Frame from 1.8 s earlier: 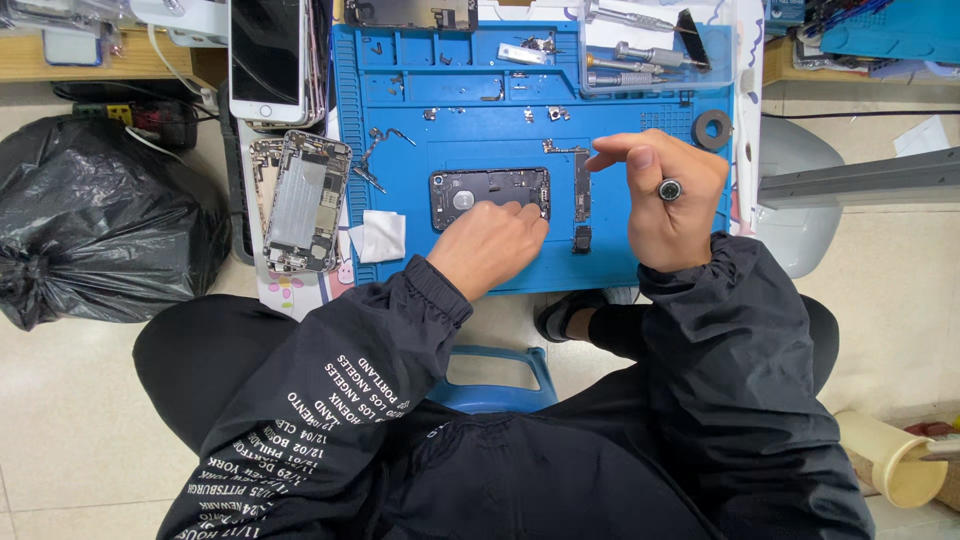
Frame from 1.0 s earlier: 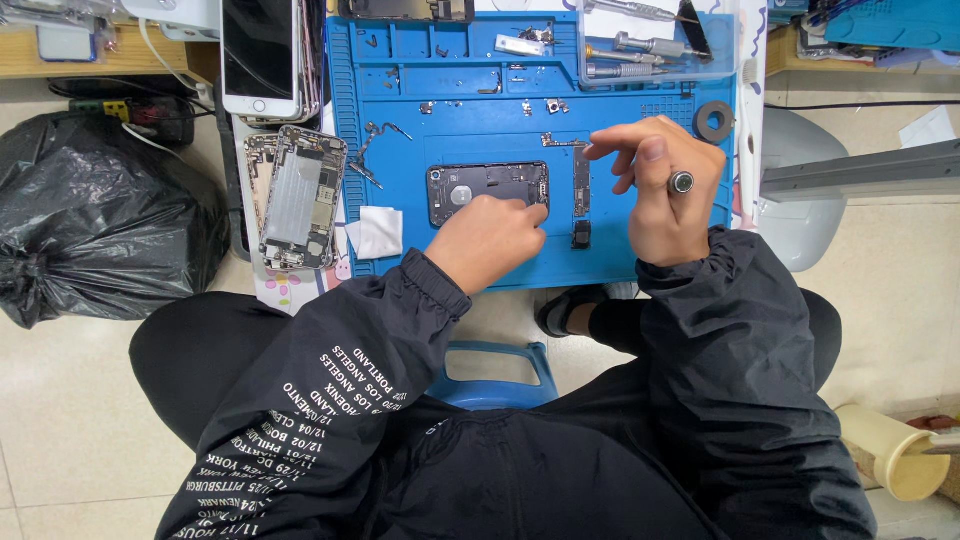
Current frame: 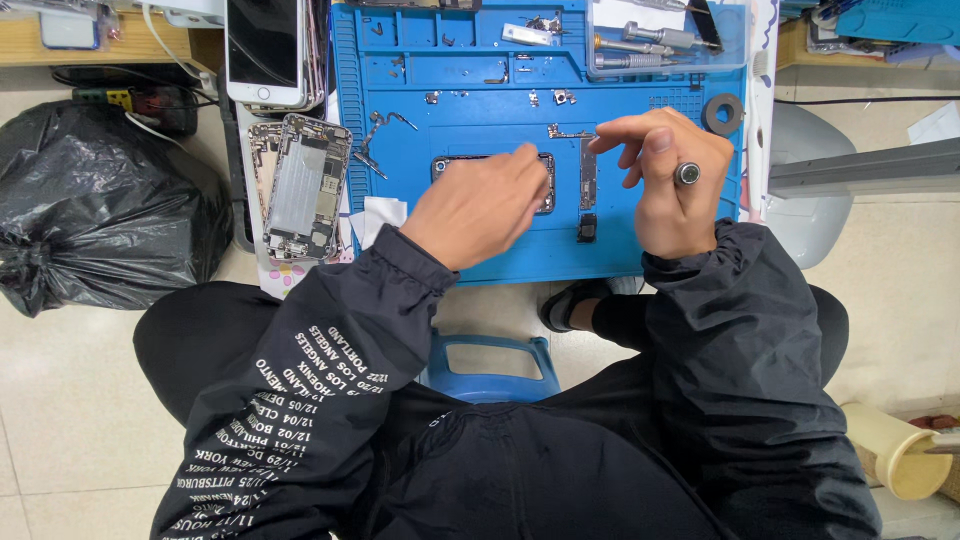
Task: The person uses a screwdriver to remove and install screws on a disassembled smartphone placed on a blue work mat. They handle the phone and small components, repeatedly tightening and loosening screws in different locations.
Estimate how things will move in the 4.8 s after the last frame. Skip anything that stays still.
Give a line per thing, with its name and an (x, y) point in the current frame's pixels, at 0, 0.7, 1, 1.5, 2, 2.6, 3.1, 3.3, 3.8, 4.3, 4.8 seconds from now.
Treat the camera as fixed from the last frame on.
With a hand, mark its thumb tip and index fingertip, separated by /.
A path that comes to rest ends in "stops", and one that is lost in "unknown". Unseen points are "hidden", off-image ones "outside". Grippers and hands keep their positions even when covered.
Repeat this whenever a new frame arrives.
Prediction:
blue metal precision screwdriver: (687, 174) (668, 173) (657, 165) (671, 173) (670, 177) (666, 176) (666, 176) (665, 176) (665, 176) (666, 178) (653, 164)
left hand: (538, 194)/(525, 194) (536, 155)/(529, 169) (553, 168)/(556, 174) (567, 175)/(576, 177) (569, 176)/(575, 178) (569, 175)/(575, 180) (567, 176)/(573, 181) (567, 176)/(573, 181) (569, 176)/(575, 181) (572, 176)/(575, 175) (529, 210)/(530, 179)
right hand: (669, 129)/(598, 137) (747, 129)/(621, 139) (731, 129)/(618, 163) (658, 132)/(630, 173) (654, 138)/(626, 177) (650, 137)/(625, 175) (649, 136)/(624, 176) (649, 136)/(623, 176) (650, 137)/(624, 177) (651, 139)/(624, 177) (615, 140)/(605, 165)

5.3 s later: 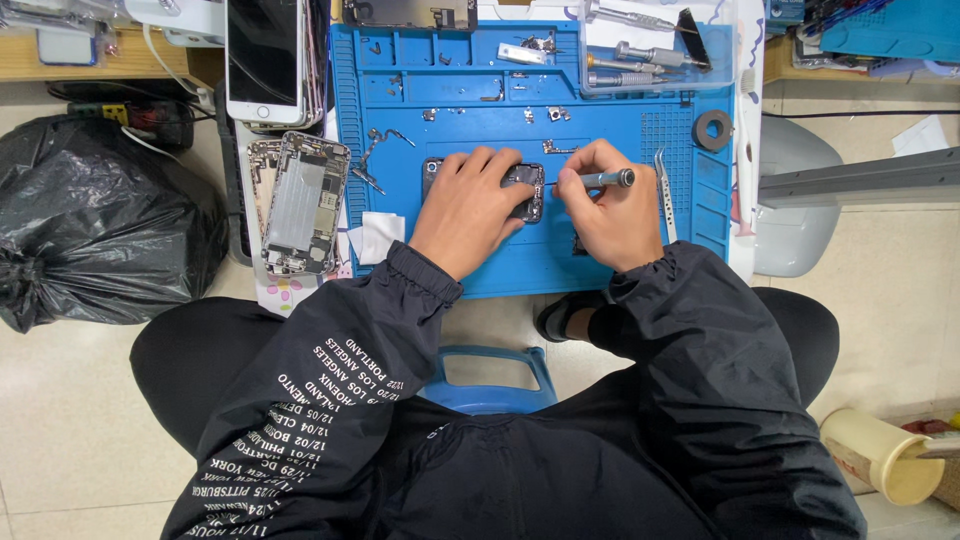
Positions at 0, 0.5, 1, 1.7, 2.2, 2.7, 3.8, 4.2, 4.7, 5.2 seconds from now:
blue metal precision screwdriver: (598, 180) (588, 178) (583, 178) (579, 178) (576, 180) (577, 172) (574, 159) (576, 170) (563, 170) (551, 166)
right hand: (568, 170)/(565, 181) (558, 166)/(556, 184) (556, 168)/(559, 186) (548, 168)/(557, 184) (548, 169)/(557, 185) (547, 163)/(549, 175) (550, 157)/(552, 150) (554, 159)/(568, 165) (546, 163)/(550, 153) (548, 166)/(554, 168)

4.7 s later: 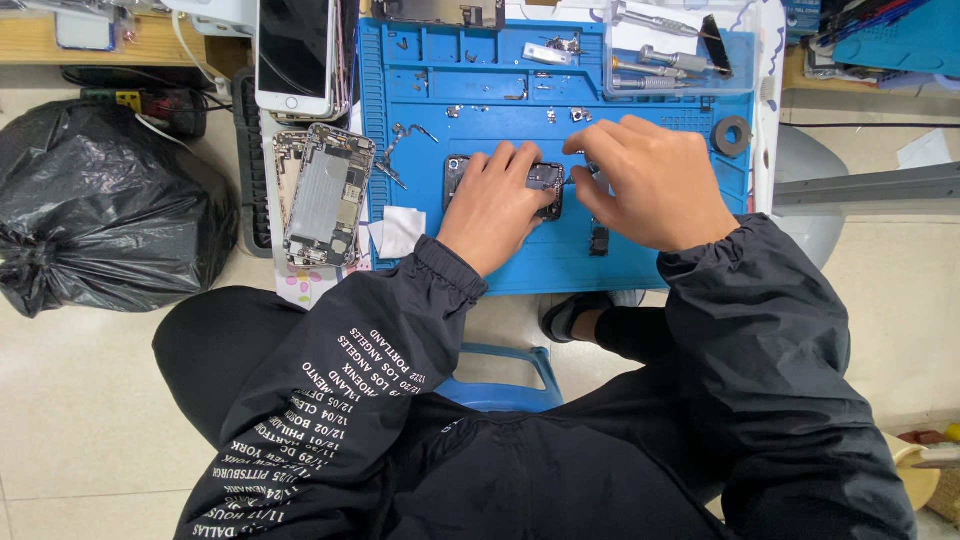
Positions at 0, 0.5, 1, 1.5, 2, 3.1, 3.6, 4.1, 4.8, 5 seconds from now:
right hand: (573, 162)/(578, 152) (576, 165)/(581, 168) (576, 166)/(583, 166) (574, 170)/(578, 166) (579, 171)/(588, 180) (578, 168)/(585, 170) (579, 160)/(588, 172) (579, 165)/(596, 181) (589, 159)/(593, 173) (580, 173)/(581, 177)

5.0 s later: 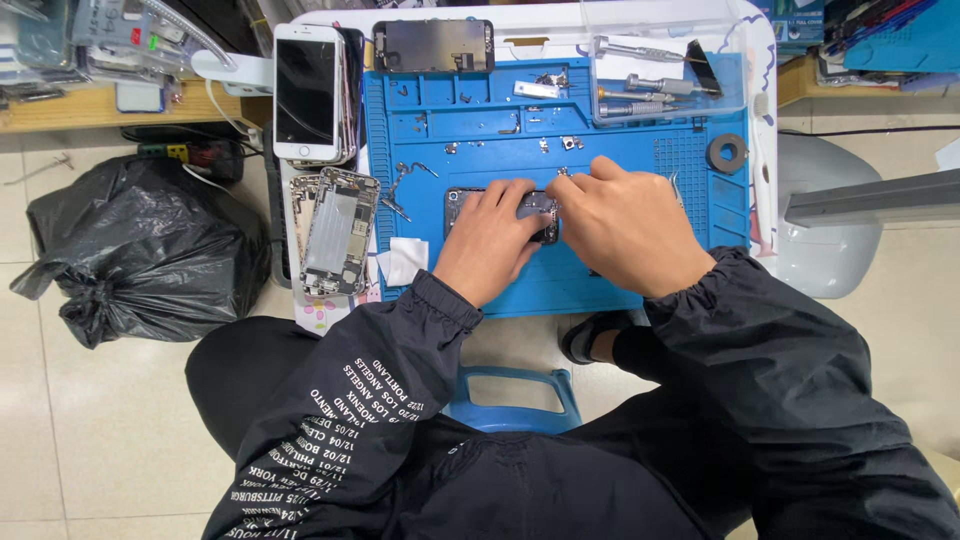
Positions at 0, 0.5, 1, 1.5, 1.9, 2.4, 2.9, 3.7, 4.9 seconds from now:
blue metal precision screwdriver: hidden hidden hidden hidden hidden (578, 185) (646, 210) (630, 218) (621, 224)
left hand: (534, 243)/(539, 226) (534, 242)/(539, 223) (533, 240)/(541, 222) (533, 242)/(541, 224) (534, 240)/(540, 223) (533, 241)/(539, 214) (536, 239)/(544, 213) (518, 258)/(514, 264) (525, 254)/(526, 264)
right hand: (569, 199)/(570, 204) (570, 190)/(574, 199) (575, 192)/(583, 203) (568, 192)/(584, 206) (567, 191)/(580, 203) (567, 189)/(572, 178) (619, 193)/(623, 178) (603, 207)/(614, 216) (592, 220)/(605, 221)

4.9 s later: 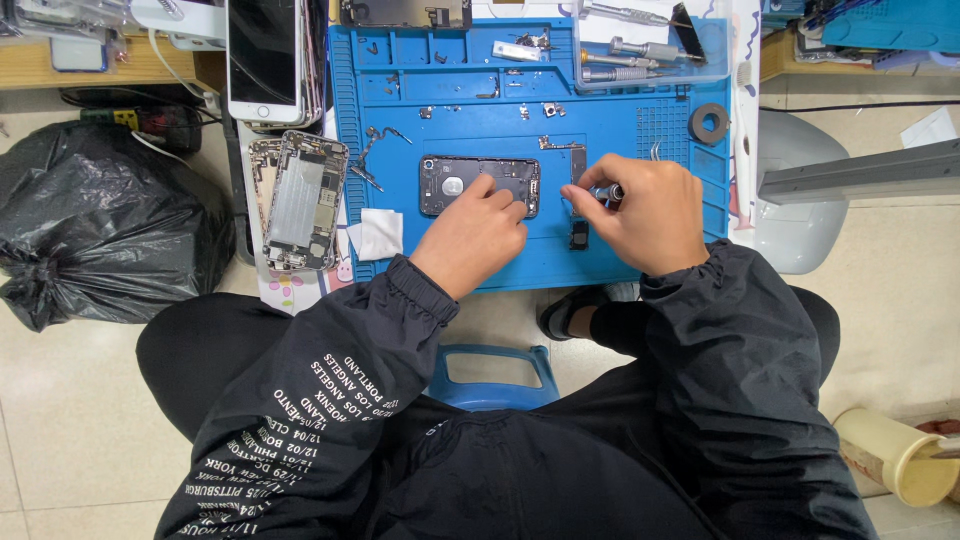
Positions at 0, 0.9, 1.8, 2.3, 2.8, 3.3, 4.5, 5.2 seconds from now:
blue metal precision screwdriver: (603, 193) (614, 166) (640, 177) (639, 178) (652, 167) (651, 161) (588, 174) (577, 175)
left hand: (503, 226)/(505, 236) (533, 168)/(542, 170) (543, 181)/(558, 183) (541, 182)/(555, 174) (522, 199)/(527, 185) (515, 216)/(531, 184) (517, 212)/(521, 190) (514, 212)/(519, 195)
right hand: (574, 189)/(587, 191) (578, 175)/(579, 171) (592, 178)/(595, 170) (593, 177)/(596, 168) (609, 164)/(608, 160) (612, 153)/(611, 153) (561, 181)/(563, 186) (552, 180)/(558, 183)

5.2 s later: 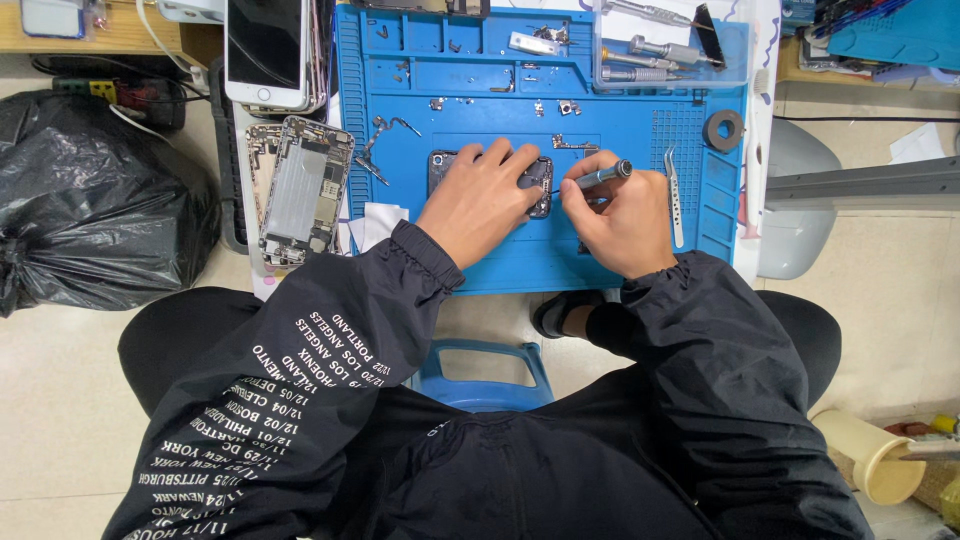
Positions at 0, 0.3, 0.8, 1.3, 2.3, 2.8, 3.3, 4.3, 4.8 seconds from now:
blue metal precision screwdriver: (594, 179) (592, 179) (593, 181) (590, 180) (583, 178) (569, 183) (560, 183) (561, 174) (567, 179)
right hand: (567, 183)/(573, 186) (566, 183)/(572, 186) (561, 184)/(570, 187) (561, 185)/(567, 184) (569, 166)/(573, 160) (577, 166)/(567, 165) (561, 181)/(569, 186) (570, 176)/(569, 174) (573, 178)/(571, 181)

